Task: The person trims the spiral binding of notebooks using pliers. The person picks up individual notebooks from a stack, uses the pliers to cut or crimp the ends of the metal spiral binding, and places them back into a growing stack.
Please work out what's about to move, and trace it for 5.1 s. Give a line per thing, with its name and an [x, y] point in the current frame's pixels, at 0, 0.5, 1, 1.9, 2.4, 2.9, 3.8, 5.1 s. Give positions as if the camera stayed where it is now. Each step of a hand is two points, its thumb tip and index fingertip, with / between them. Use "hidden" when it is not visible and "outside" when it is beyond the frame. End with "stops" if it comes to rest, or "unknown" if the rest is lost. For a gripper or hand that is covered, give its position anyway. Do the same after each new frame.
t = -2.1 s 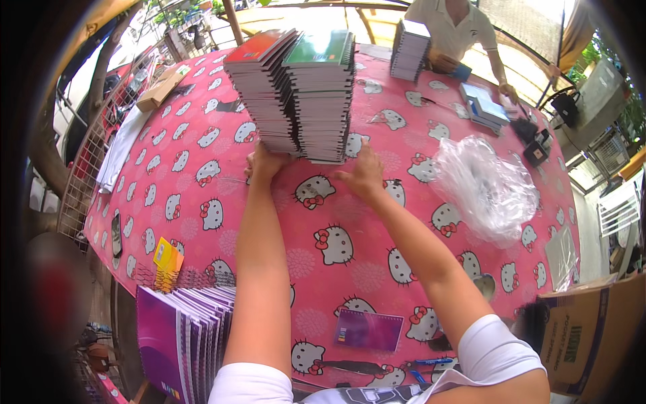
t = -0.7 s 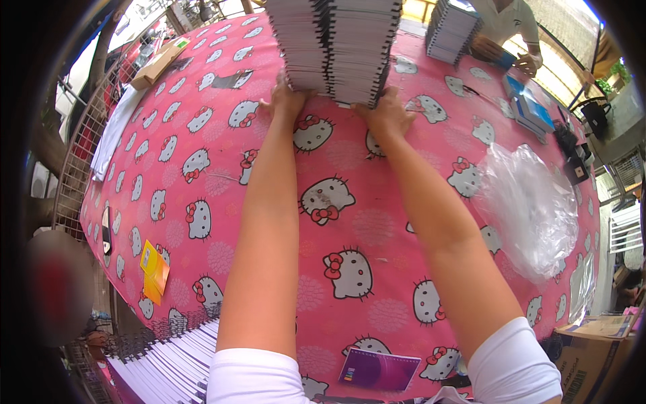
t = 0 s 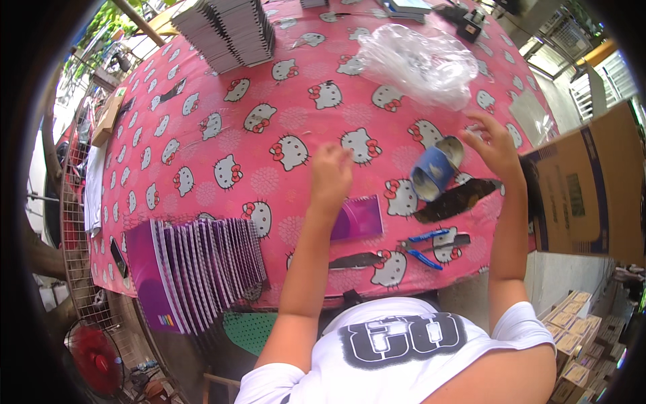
small purple notebook: [355, 218] [353, 221] [352, 227] [353, 249] [358, 259] [359, 263] [357, 268] [357, 275]
black spiral binding coil: hidden [511, 177] [421, 218] [424, 224] stops
left hand: [353, 164]/[347, 146] [354, 212]/[346, 194] [366, 218]/[364, 207] [364, 271]/[373, 269] [366, 281]/[376, 280] [369, 289]/[378, 288] [372, 294]/[381, 294] [371, 299]/[382, 299]
right hand: [464, 134]/[468, 114] [503, 186]/[509, 186] [431, 210]/[426, 196] [390, 272]/[379, 257] [394, 283]/[394, 278] [399, 289]/[401, 287] [396, 297]/[395, 285] [402, 309]/[397, 300]

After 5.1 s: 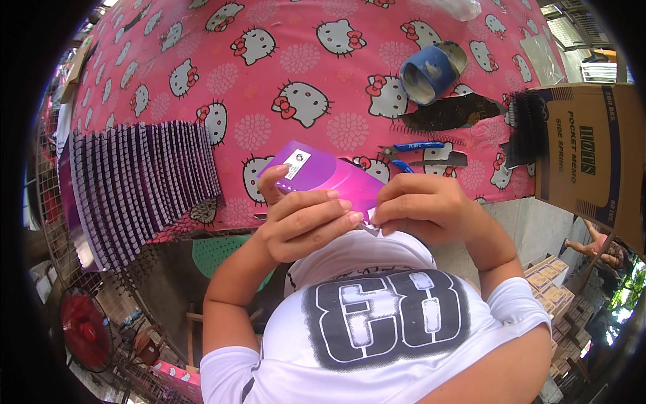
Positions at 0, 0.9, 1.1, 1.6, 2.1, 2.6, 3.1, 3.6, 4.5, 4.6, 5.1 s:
small purple notebook: [323, 179] [323, 172] [323, 174] [324, 179] [320, 177] [341, 139] [321, 135] [320, 133] [324, 133] [325, 134] [330, 134]
black spiral binding coil: [419, 133] [419, 133] [419, 133] [419, 133] [419, 133] [419, 133] [419, 133] [384, 129] [378, 139] [379, 141] [385, 139]
left hand: [343, 216]/[357, 217] [339, 206]/[351, 201] [335, 205]/[349, 201] [341, 213]/[355, 218] [335, 202]/[350, 198] [335, 144]/[348, 135] [333, 142]/[346, 135] [334, 146]/[356, 135] [354, 141]/[349, 128] [354, 141]/[346, 127] [355, 138]/[340, 132]
right hand: [384, 233]/[378, 218] [376, 214]/[379, 208] [378, 215]/[376, 204] [381, 220]/[370, 210] [380, 208]/[373, 195] [367, 143]/[372, 134] [437, 129]/[440, 119] [379, 138]/[376, 124] [371, 144]/[377, 132] [371, 146]/[375, 132] [379, 144]/[380, 134]

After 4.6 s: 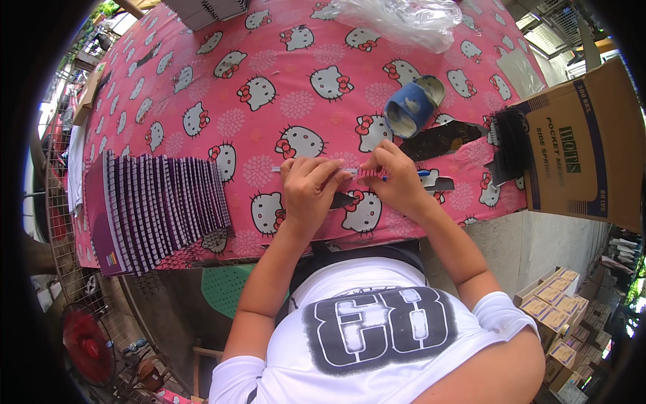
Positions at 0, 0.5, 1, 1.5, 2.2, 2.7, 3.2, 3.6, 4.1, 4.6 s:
blue slide sandal: [414, 106] [414, 106] [414, 106] [414, 106] [414, 106] [414, 106] [414, 106] [415, 104] [413, 138] [358, 124]
black spiral binding coil: [367, 173] [372, 170] [369, 171] [374, 170] [361, 171] [345, 172] [345, 173] [350, 172] [348, 163] [344, 160]
left hand: [347, 174]/[339, 163] [347, 172]/[334, 167] [351, 175]/[337, 166] [344, 174]/[345, 162] [334, 175]/[337, 165] [332, 178]/[333, 168] [332, 177]/[333, 168] [331, 173]/[331, 167] [336, 166]/[327, 153] [322, 160]/[311, 142]
right hand: [362, 178]/[364, 166] [369, 176]/[369, 166] [369, 173]/[372, 167] [371, 179]/[368, 167] [357, 175]/[360, 162] [351, 173]/[357, 168] [351, 172]/[355, 166] [448, 103]/[435, 75] [390, 144]/[383, 114] [371, 143]/[363, 114]

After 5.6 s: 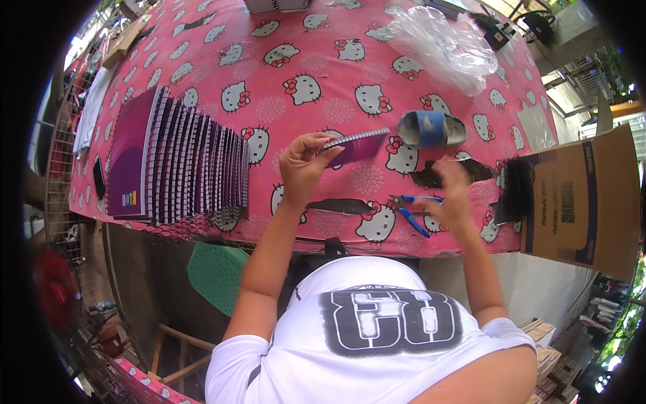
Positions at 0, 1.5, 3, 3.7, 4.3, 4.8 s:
small purple notebook: [355, 147] [327, 284] [137, 154] [117, 181] stops
blue-handled pliers: [411, 209] [325, 234] [157, 87] [182, 192] [185, 189] [191, 195]
left hand: [337, 150]/[328, 142] [314, 248]/[292, 224] [114, 181]/[119, 170] [162, 217]/[148, 218] [162, 219]/[150, 218] [160, 222]/[147, 228]
right hand: [421, 196]/[437, 163] [323, 254]/[300, 216] [152, 109]/[166, 74] [200, 202]/[176, 162] [194, 207]/[216, 151] [198, 211]/[207, 152]

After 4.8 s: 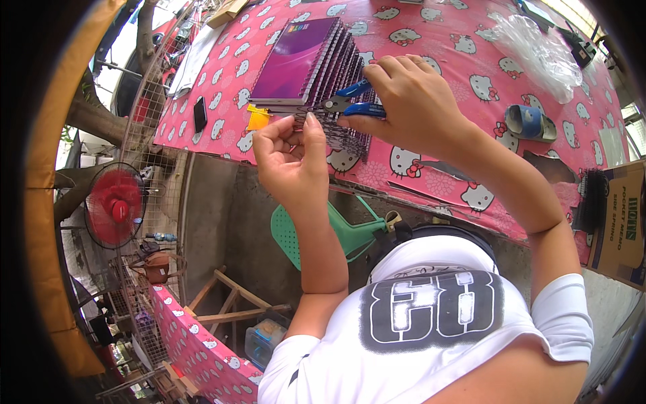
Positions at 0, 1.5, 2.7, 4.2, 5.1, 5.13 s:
blue-handled pliers: [351, 102] [363, 120] [365, 118] [376, 127] [388, 132] [387, 130]
bunch of black wire offcuts: hidden hidden [314, 139] [320, 145] [325, 151] [326, 151]
left hand: [311, 117]/[292, 121] [315, 125]/[294, 125] [332, 127]/[309, 125] [343, 136]/[318, 133] [343, 141]/[324, 138] [345, 141]/[326, 138]
right hand: [349, 120]/[371, 75] [364, 142]/[394, 120] [364, 134]/[388, 110] [376, 141]/[401, 124] [384, 140]/[403, 121] [380, 139]/[400, 119]

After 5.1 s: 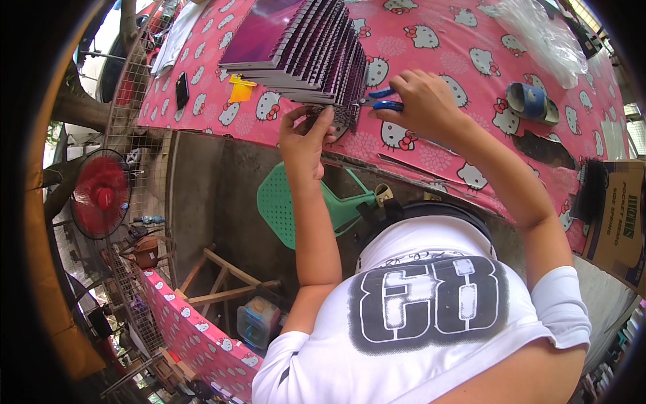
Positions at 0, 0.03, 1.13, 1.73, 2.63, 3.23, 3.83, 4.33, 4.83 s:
blue-handled pliers: [380, 100] [378, 98] [370, 104] [374, 100] [373, 109] [372, 107] [372, 109] [374, 110] [373, 115]
bunch of black wire offcuts: [310, 121] [311, 121] [320, 122] [324, 121] [330, 121] stops
left hand: [330, 110]/[310, 107] [332, 110]/[311, 107] [341, 115]/[317, 112] [343, 113]/[322, 111] [348, 119]/[327, 113] [348, 117]/[329, 113] [349, 119]/[329, 115] [351, 119]/[331, 116] [353, 123]/[331, 118]
right hand: [375, 108]/[397, 89] [371, 107]/[394, 87] [371, 118]/[394, 101] [369, 110]/[390, 89] [372, 120]/[392, 99] [371, 122]/[393, 103] [371, 121]/[394, 106] [375, 123]/[397, 108] [378, 128]/[396, 112]

